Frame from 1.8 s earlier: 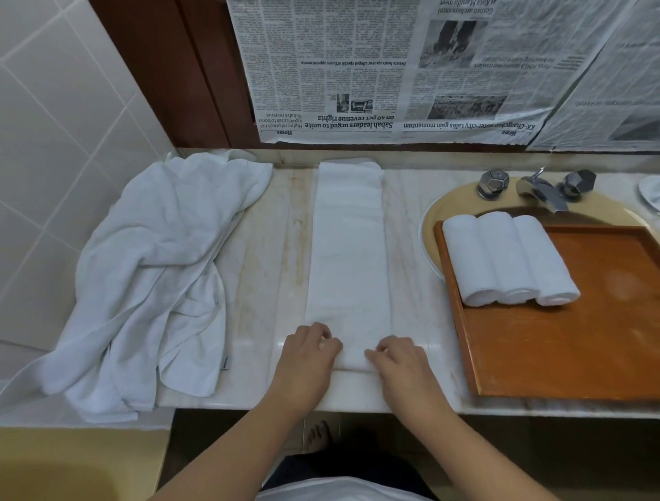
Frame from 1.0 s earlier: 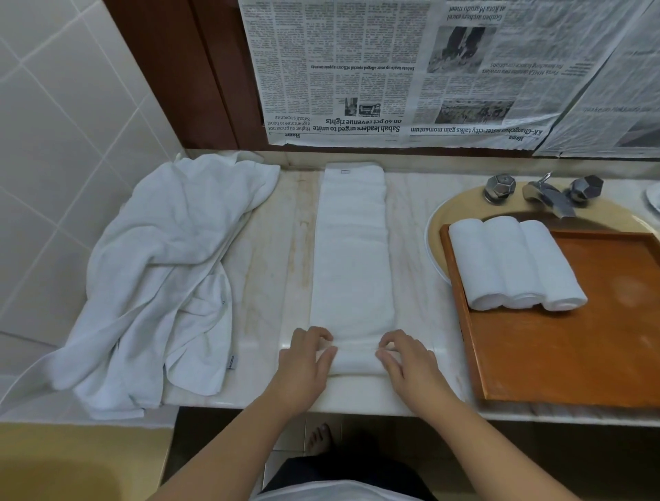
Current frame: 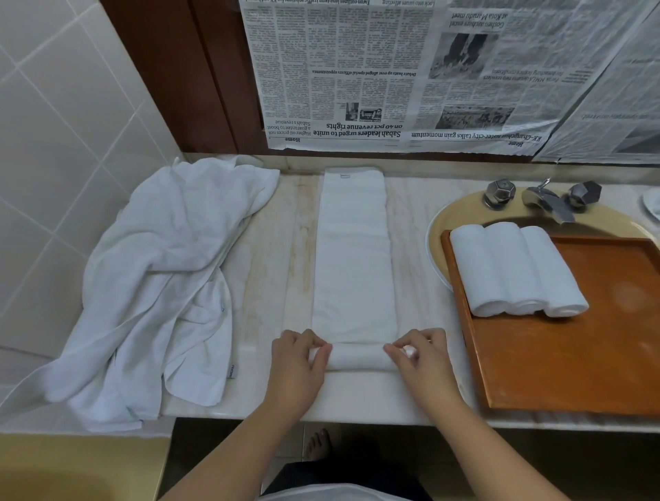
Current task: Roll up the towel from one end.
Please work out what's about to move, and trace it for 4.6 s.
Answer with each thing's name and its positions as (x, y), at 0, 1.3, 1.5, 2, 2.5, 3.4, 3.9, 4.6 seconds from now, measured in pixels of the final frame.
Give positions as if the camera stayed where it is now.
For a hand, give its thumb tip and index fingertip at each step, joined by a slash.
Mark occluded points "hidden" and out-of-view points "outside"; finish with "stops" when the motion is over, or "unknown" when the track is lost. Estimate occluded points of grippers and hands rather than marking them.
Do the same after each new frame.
white hand towel: (355, 273) (353, 263) (354, 260) (357, 253) (355, 257) (355, 253) (354, 244) (358, 255)
left hand: (326, 343)/(324, 346) (323, 342)/(322, 331) (322, 338)/(323, 325) (323, 306)/(328, 299) (328, 334)/(332, 314) (331, 323)/(330, 302) (331, 280)/(329, 278) (337, 314)/(329, 294)
right hand: (389, 346)/(394, 350) (389, 353)/(389, 339) (390, 345)/(387, 331) (390, 311)/(387, 311) (385, 335)/(387, 318) (383, 326)/(383, 312) (389, 285)/(385, 285) (385, 309)/(391, 301)

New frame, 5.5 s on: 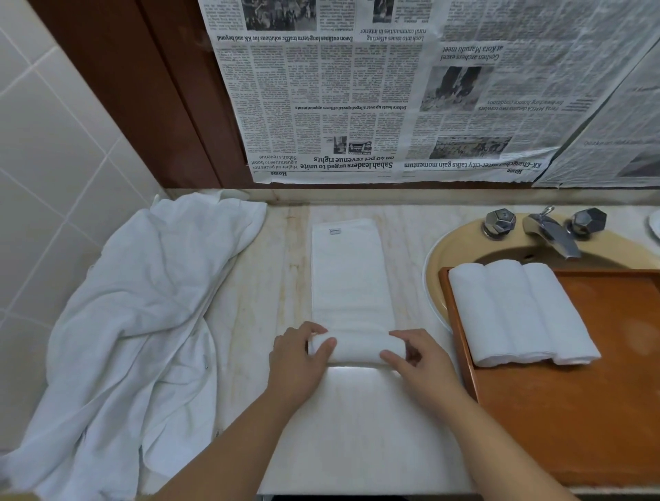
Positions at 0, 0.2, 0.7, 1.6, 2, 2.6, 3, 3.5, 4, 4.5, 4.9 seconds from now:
white hand towel: (352, 300) (352, 301) (353, 293) (354, 294) (354, 298) (356, 300) (356, 303) (357, 308) (357, 310) (359, 330) (360, 329)
left hand: (330, 339)/(324, 331) (332, 353)/(323, 335) (326, 315)/(318, 312) (333, 312)/(326, 311) (334, 336)/(329, 322) (324, 306)/(329, 309) (329, 322)/(325, 320) (332, 325)/(331, 313) (333, 301)/(320, 302) (331, 350)/(326, 328) (330, 337)/(330, 328)
right hand: (384, 352)/(387, 337) (384, 342)/(384, 333) (380, 311)/(396, 311) (385, 309)/(394, 308) (387, 340)/(392, 323) (385, 305)/(388, 311) (384, 316)/(385, 319) (391, 324)/(386, 316) (392, 305)/(392, 311) (391, 346)/(395, 333) (395, 326)/(393, 333)

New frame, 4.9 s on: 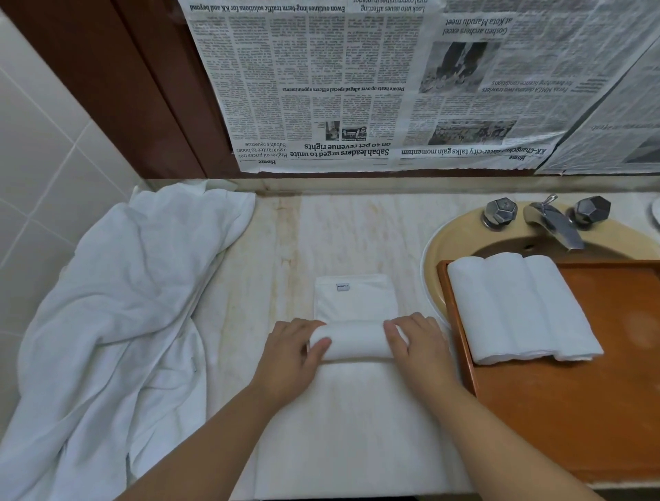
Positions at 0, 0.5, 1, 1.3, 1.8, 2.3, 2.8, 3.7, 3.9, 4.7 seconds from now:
white hand towel: (356, 327) (355, 318) (357, 333) (358, 330) (363, 317) (368, 312) (369, 309) (362, 294) (360, 290) (359, 317)
left hand: (325, 338)/(325, 327) (322, 309)/(318, 312) (332, 351)/(327, 331) (328, 322)/(329, 325) (329, 292)/(319, 316) (331, 304)/(333, 290) (359, 326)/(341, 293) (348, 308)/(334, 283) (341, 308)/(334, 280) (335, 330)/(301, 283)
right hand: (392, 324)/(390, 330) (387, 305)/(401, 322) (393, 338)/(396, 327) (399, 316)/(394, 322) (395, 294)/(406, 310) (400, 291)/(407, 307) (389, 280)/(394, 292) (369, 305)/(372, 280) (365, 306)/(362, 274) (372, 338)/(386, 310)

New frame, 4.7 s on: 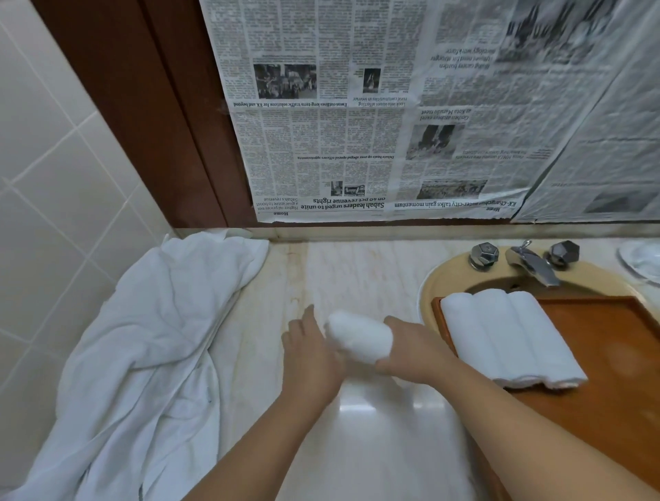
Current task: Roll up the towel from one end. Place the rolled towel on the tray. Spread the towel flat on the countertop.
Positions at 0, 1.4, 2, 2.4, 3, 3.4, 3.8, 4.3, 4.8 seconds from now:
white hand towel: (363, 338) (590, 312) (626, 344) (603, 337) (599, 333) (608, 361) stops
white hand towel: (142, 346) (142, 346) (142, 346) (142, 346) (142, 346) (142, 346) (142, 346) (118, 368) (147, 302)
left hand: (342, 355)/(312, 312) (539, 248)/(504, 269) (564, 378)/(527, 323) (562, 376)/(525, 324) (556, 367)/(524, 316) (381, 332)/(346, 300) (179, 399)/(141, 386) (72, 402)/(77, 395) (90, 287)/(60, 291)
right hand: (375, 363)/(387, 338) (541, 277)/(512, 300) (584, 320)/(592, 336) (571, 315)/(587, 325) (547, 311)/(581, 294) (404, 340)/(403, 295) (245, 377)/(233, 334) (145, 391)/(120, 342) (134, 219)/(99, 207)

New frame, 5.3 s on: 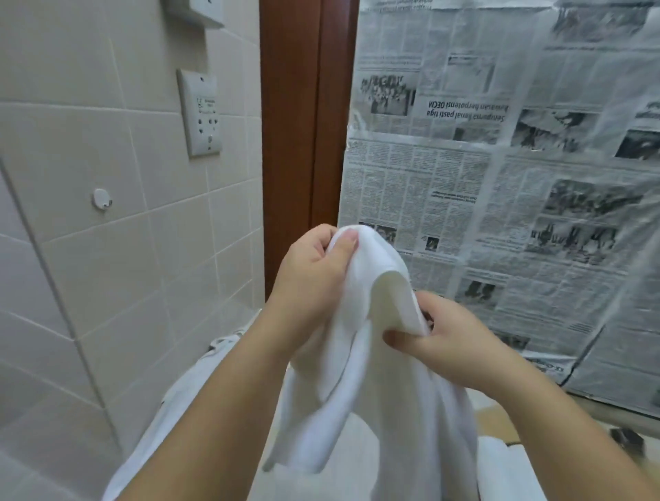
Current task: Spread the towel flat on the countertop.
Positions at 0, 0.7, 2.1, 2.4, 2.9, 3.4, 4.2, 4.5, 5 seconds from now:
white hand towel: (376, 372) (458, 374) outside outside outside outside outside outside outside
left hand: (352, 228)/(347, 261) (531, 341)/(470, 296) (430, 361)/(389, 364) (359, 431)/(311, 412) outside/(337, 476) outside/(248, 479) (301, 390)/(291, 395) (319, 358)/(317, 360) (318, 384)/(315, 388)
right hand: (387, 335)/(387, 313) (517, 227)/(485, 234) (383, 417)/(378, 381) (452, 398)/(482, 437) (421, 494)/outside outside (503, 459)/(511, 467) (467, 403)/(470, 412) (438, 424)/(436, 425)

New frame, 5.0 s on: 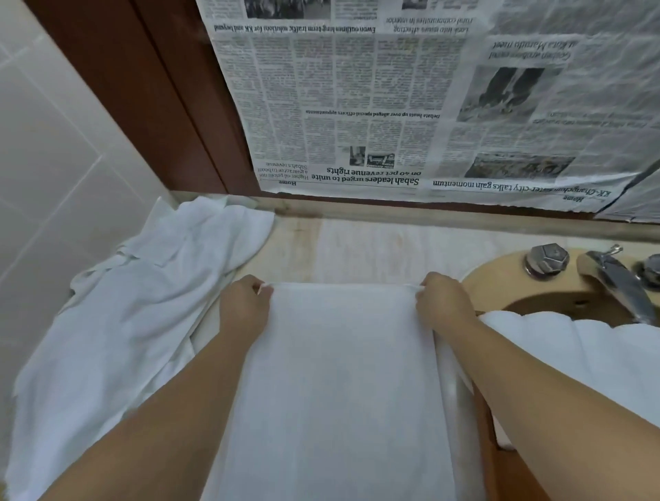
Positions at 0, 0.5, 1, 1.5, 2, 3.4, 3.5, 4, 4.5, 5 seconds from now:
white hand towel: (340, 398) (345, 332) (342, 335) (340, 359) (328, 365) (331, 356) (333, 357) (327, 370) (324, 401) (322, 401)
left hand: (266, 286)/(263, 291) (283, 226)/(271, 232) (360, 297)/(344, 295) (467, 397)/(430, 387) (406, 380)/(406, 392) (284, 371)/(284, 393) (284, 370)/(284, 394) (300, 406)/(288, 432) (231, 486)/outside (226, 490)/outside
right hand: (429, 298)/(426, 297) (419, 238)/(429, 248) (411, 249)/(424, 257) (438, 242)/(446, 240) (432, 229)/(433, 228) (346, 229)/(352, 225) stops

